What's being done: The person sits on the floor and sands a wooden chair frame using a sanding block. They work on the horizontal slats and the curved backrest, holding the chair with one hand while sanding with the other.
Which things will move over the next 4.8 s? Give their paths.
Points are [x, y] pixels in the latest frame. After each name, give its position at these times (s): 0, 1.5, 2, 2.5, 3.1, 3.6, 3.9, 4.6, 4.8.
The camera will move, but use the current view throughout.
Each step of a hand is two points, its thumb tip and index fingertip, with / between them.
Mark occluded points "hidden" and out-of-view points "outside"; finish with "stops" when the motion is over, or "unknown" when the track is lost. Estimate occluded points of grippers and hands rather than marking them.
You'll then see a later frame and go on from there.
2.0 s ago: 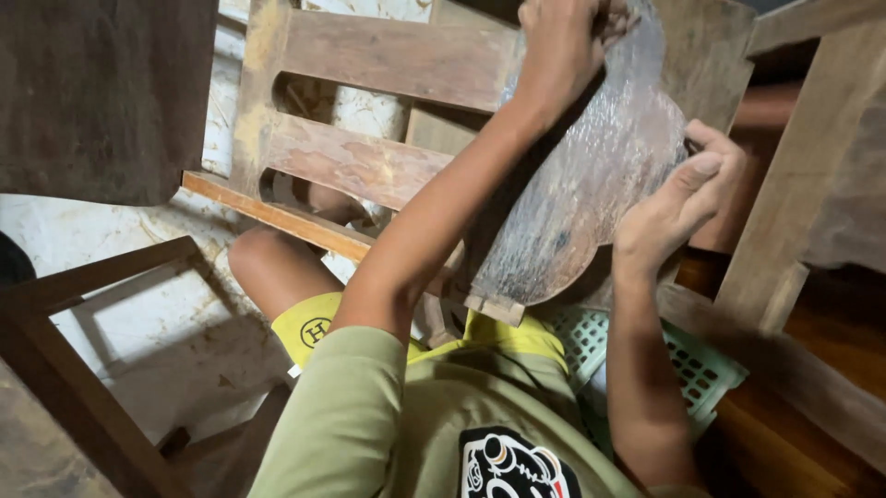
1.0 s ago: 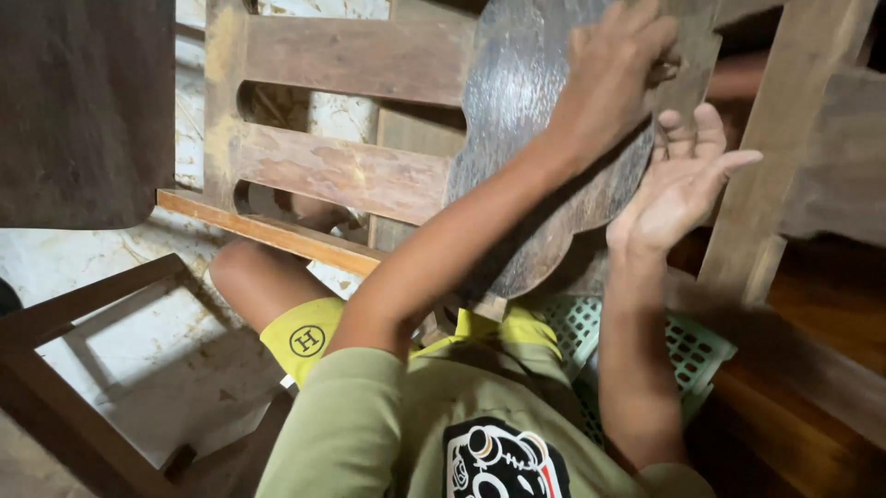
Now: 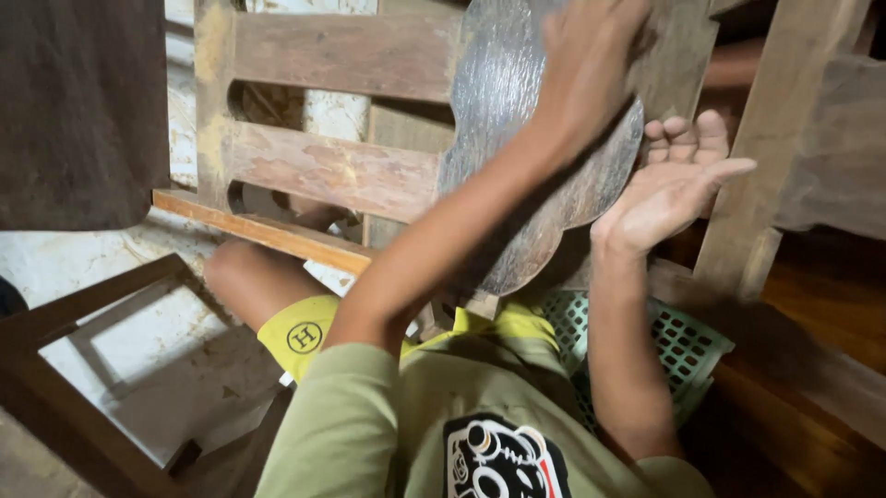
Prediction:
wooden chair with slatted, curved backrest: [357, 173] [349, 169] [347, 169] [350, 170] [347, 174] [332, 169] [317, 167] [332, 173] [317, 175]
small folded reddish sandpaper pad: [640, 41] [557, 154] [559, 176] [533, 229] [488, 239] [472, 186] [472, 172] [471, 138] [467, 210]
left hand: [617, 69]/[633, 55] [534, 122]/[554, 143] [550, 135]/[565, 152] [515, 201]/[533, 222] [472, 241]/[483, 256] [447, 164]/[463, 182] [476, 21]/[483, 33] [452, 137]/[464, 152] [436, 207]/[460, 210]
right hand: [744, 173]/[701, 118] [723, 164]/[696, 131] [714, 154]/[685, 135] [677, 118]/[662, 107] [655, 108]/[631, 97] [643, 107]/[624, 91] [634, 109]/[622, 88] [615, 98]/[622, 103] [607, 106]/[618, 93]

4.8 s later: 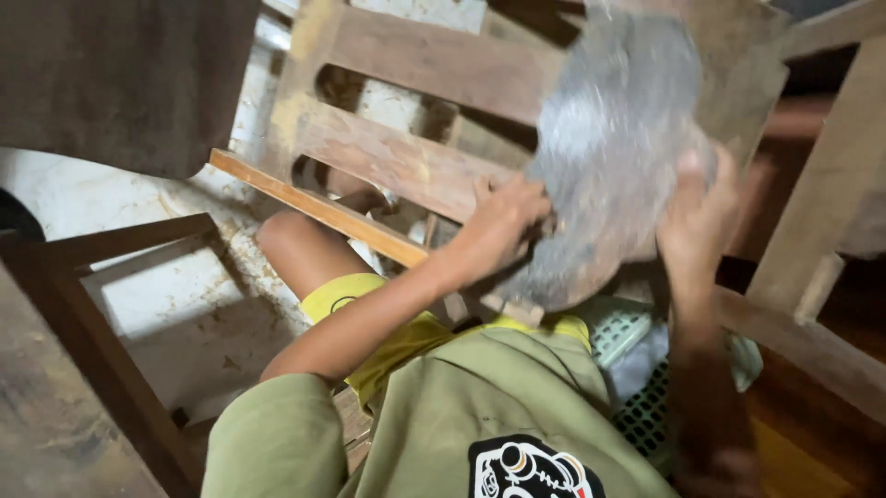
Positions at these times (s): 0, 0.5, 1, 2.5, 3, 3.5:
wooden chair with slatted, curved backrest: [408, 169] [419, 158] [425, 152] [455, 156] [458, 157] [462, 162]
small folded reddish sandpaper pad: [544, 224] [566, 133] [570, 149] [570, 157] [567, 135] [563, 124]
left hand: [514, 217]/[538, 223] [528, 123]/[562, 132] [541, 140]/[563, 144] [567, 149]/[561, 159] [573, 126]/[563, 131] [551, 122]/[559, 119]
right hand: [697, 155]/[702, 145] [697, 139]/[709, 133] [698, 143]/[704, 132] [710, 146]/[717, 135] [716, 146]/[722, 136] [722, 152]/[725, 136]

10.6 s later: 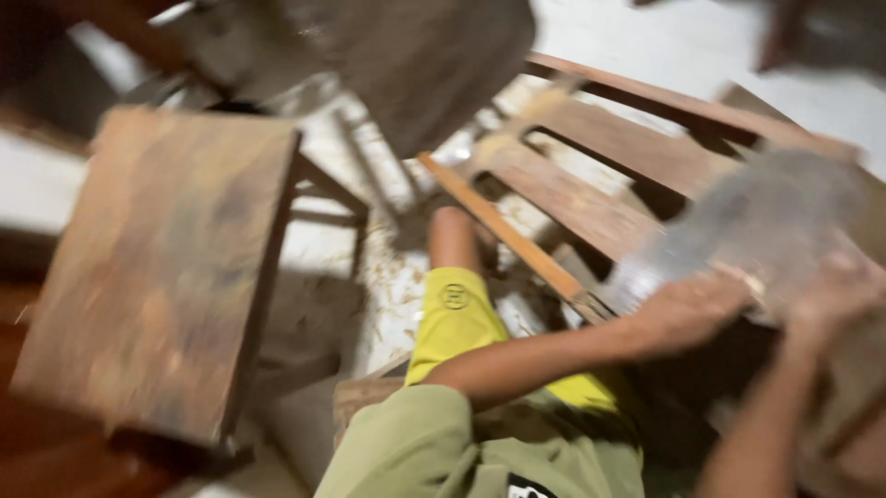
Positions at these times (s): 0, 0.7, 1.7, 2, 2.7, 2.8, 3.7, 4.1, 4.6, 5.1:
wooden chair with slatted, curved backrest: hidden [627, 194] [629, 199] [642, 202] [626, 181] [626, 183] [671, 181] [681, 181] stops
small folded reddish sandpaper pad: [745, 286] [773, 257] [752, 282] [742, 307] [783, 200] [771, 212] [777, 249] [771, 252] [803, 211] [776, 236]
left hand: [740, 313]/[751, 304] [755, 270]/[767, 264] [754, 283]/[753, 272] [737, 291]/[749, 293] [754, 199]/[763, 190] [745, 205]/[757, 206] [752, 229]/[774, 236] [763, 236]/[757, 231] [769, 202]/[783, 210] [762, 210]/[771, 222]

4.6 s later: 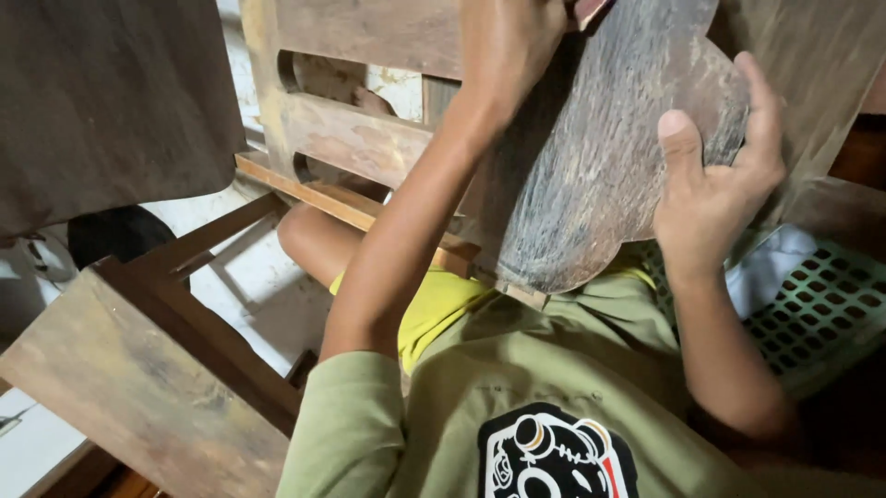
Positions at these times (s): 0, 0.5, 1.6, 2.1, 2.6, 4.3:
wooden chair with slatted, curved backrest: [388, 142] [387, 154] [402, 154] [391, 155] [396, 153] [390, 165]
small folded reddish sandpaper pad: [590, 11] [575, 82] [582, 115] [567, 111] [552, 107] [528, 156]
left hand: [540, 25]/[560, 36] [539, 46]/[556, 68] [534, 100]/[553, 108] unknown
right hand: [674, 116]/[745, 57] [668, 118]/[741, 62] [674, 119]/[745, 56] [671, 114]/[744, 58] [676, 115]/[748, 61] [672, 116]/[749, 80]

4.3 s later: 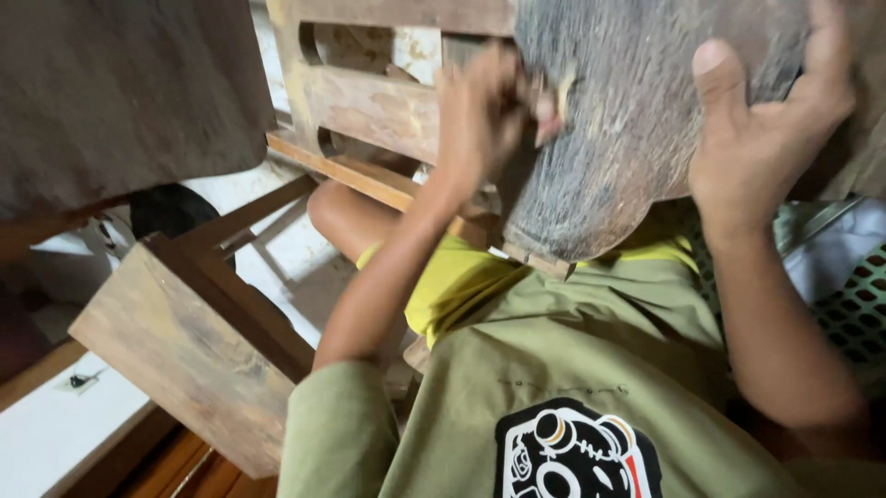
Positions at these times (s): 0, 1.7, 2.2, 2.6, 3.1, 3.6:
wooden chair with slatted, curved backrest: [399, 116] [399, 110] [388, 112] [393, 118] [399, 125] [399, 140]
small folded reddish sandpaper pad: [551, 107] [535, 116] [537, 108] [537, 89] [543, 169] [541, 180]
left hand: [515, 101]/[517, 100] [498, 113]/[490, 128] [518, 92]/[514, 115] [502, 78]/[503, 102] [538, 155]/[527, 114] [523, 169]/[514, 180]
right hand: [717, 39]/outside [737, 52]/[747, 81] [722, 31]/outside unknown

